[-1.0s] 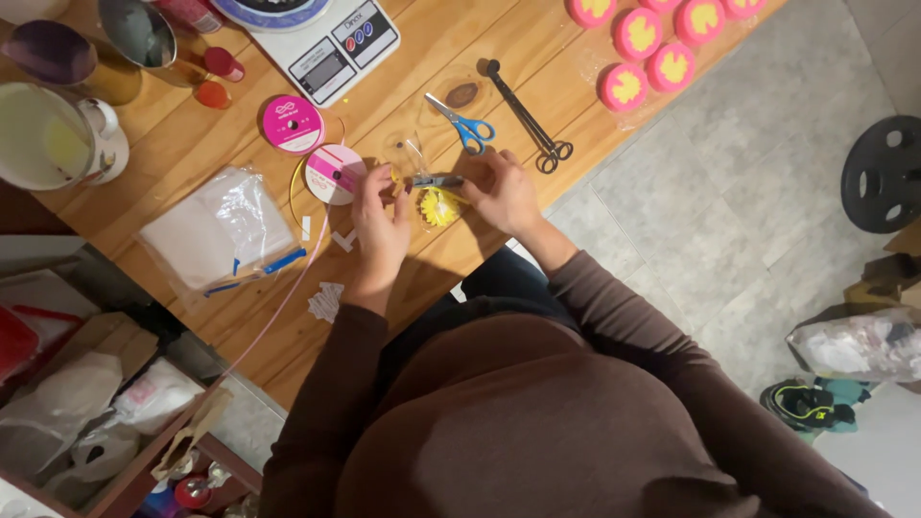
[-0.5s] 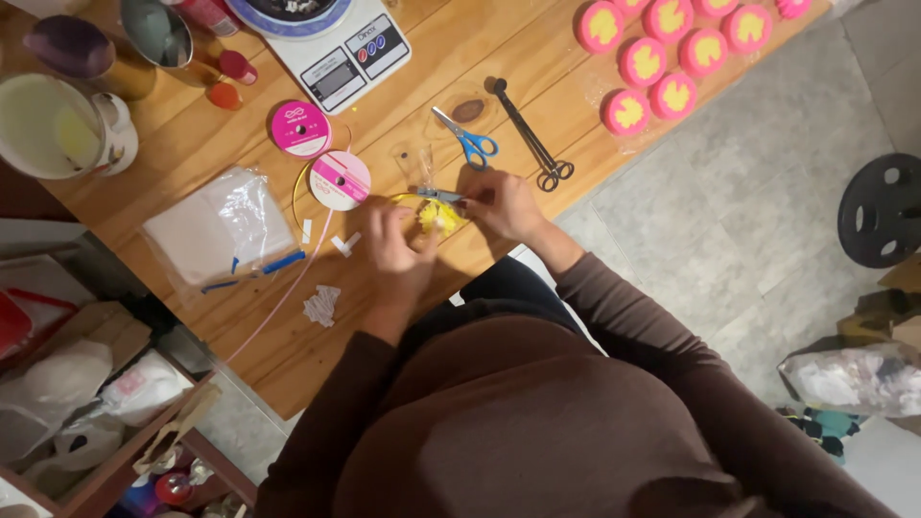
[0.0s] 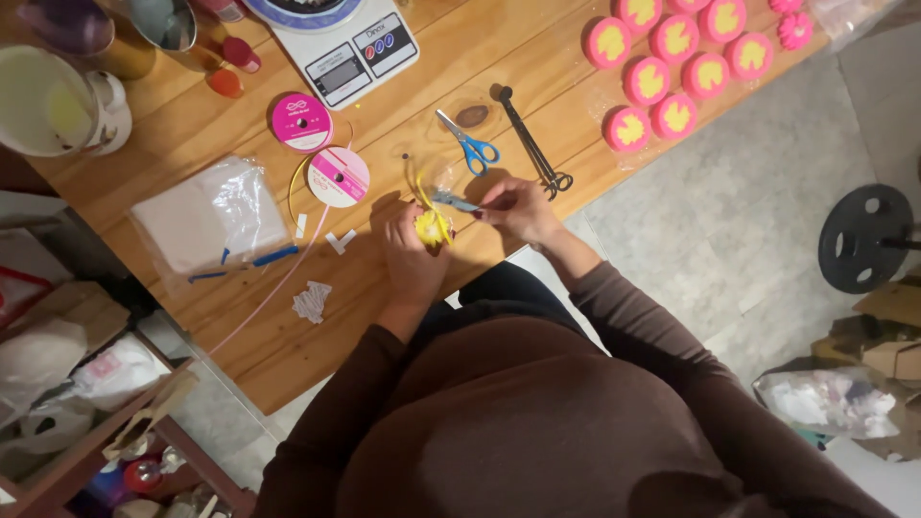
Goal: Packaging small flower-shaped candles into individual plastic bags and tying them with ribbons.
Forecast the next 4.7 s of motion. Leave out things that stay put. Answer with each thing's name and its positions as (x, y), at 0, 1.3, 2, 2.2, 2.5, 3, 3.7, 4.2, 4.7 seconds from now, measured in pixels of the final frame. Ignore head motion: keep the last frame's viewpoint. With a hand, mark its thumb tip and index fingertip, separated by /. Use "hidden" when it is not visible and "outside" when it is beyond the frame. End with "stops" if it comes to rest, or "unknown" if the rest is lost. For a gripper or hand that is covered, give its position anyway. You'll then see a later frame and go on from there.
yellow flower candle in clear bag: (432, 226) (442, 229) (457, 237) (458, 240) (452, 238) stops
cut piece of yellow ribbon: (423, 196) (431, 206) (430, 207) (432, 209) (433, 205) (433, 205) (434, 205) (434, 204) (442, 211)
small blue-grey scissors: (458, 203) (499, 158) stops
left hand: (449, 231)/(419, 204) (454, 242)/(427, 205) (441, 219)/(434, 216) (441, 223)/(438, 219) (436, 221)/(434, 218) (433, 219)/(433, 215) (436, 208)/(430, 205) (441, 219)/(431, 203) (444, 211)/(439, 208)
right hand: (481, 213)/(485, 205) (450, 212)/(444, 208) (455, 216)/(449, 209) (455, 215)/(449, 209) (465, 222)/(454, 203) (460, 220)/(458, 201) (461, 211)/(470, 204) (454, 221)/(455, 215) (474, 209)/(466, 200)

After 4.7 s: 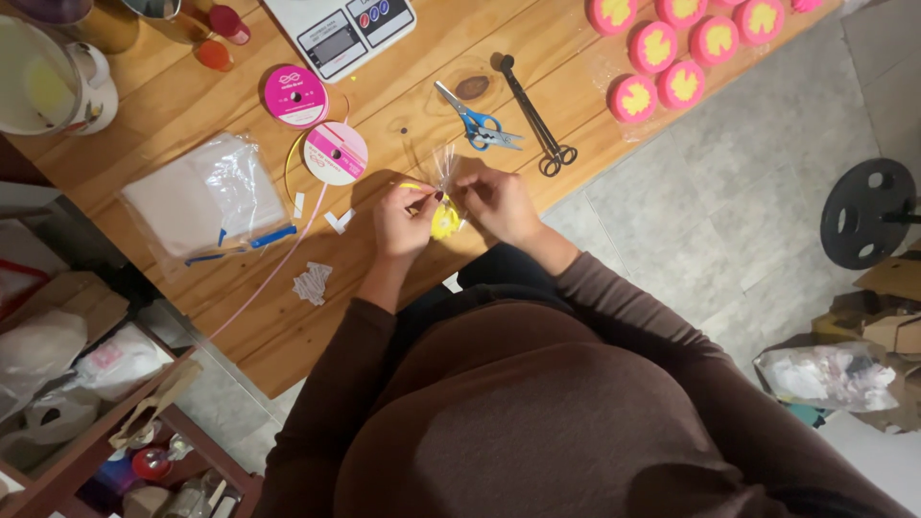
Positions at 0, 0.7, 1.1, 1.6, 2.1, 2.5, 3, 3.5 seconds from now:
left hand: (438, 195)/(433, 193) (430, 197)/(425, 191) (413, 186)/(409, 190) (446, 197)/(439, 199) (461, 226)/(455, 227) (450, 219)/(443, 172) (436, 205)/(429, 197) (393, 201)/(398, 195)
right hand: (469, 192)/(460, 183) (456, 199)/(454, 195) (465, 198)/(462, 194) (457, 214)/(459, 215) (462, 208)/(465, 208) (458, 199)/(465, 202) (453, 196)/(455, 202) (463, 198)/(463, 192)

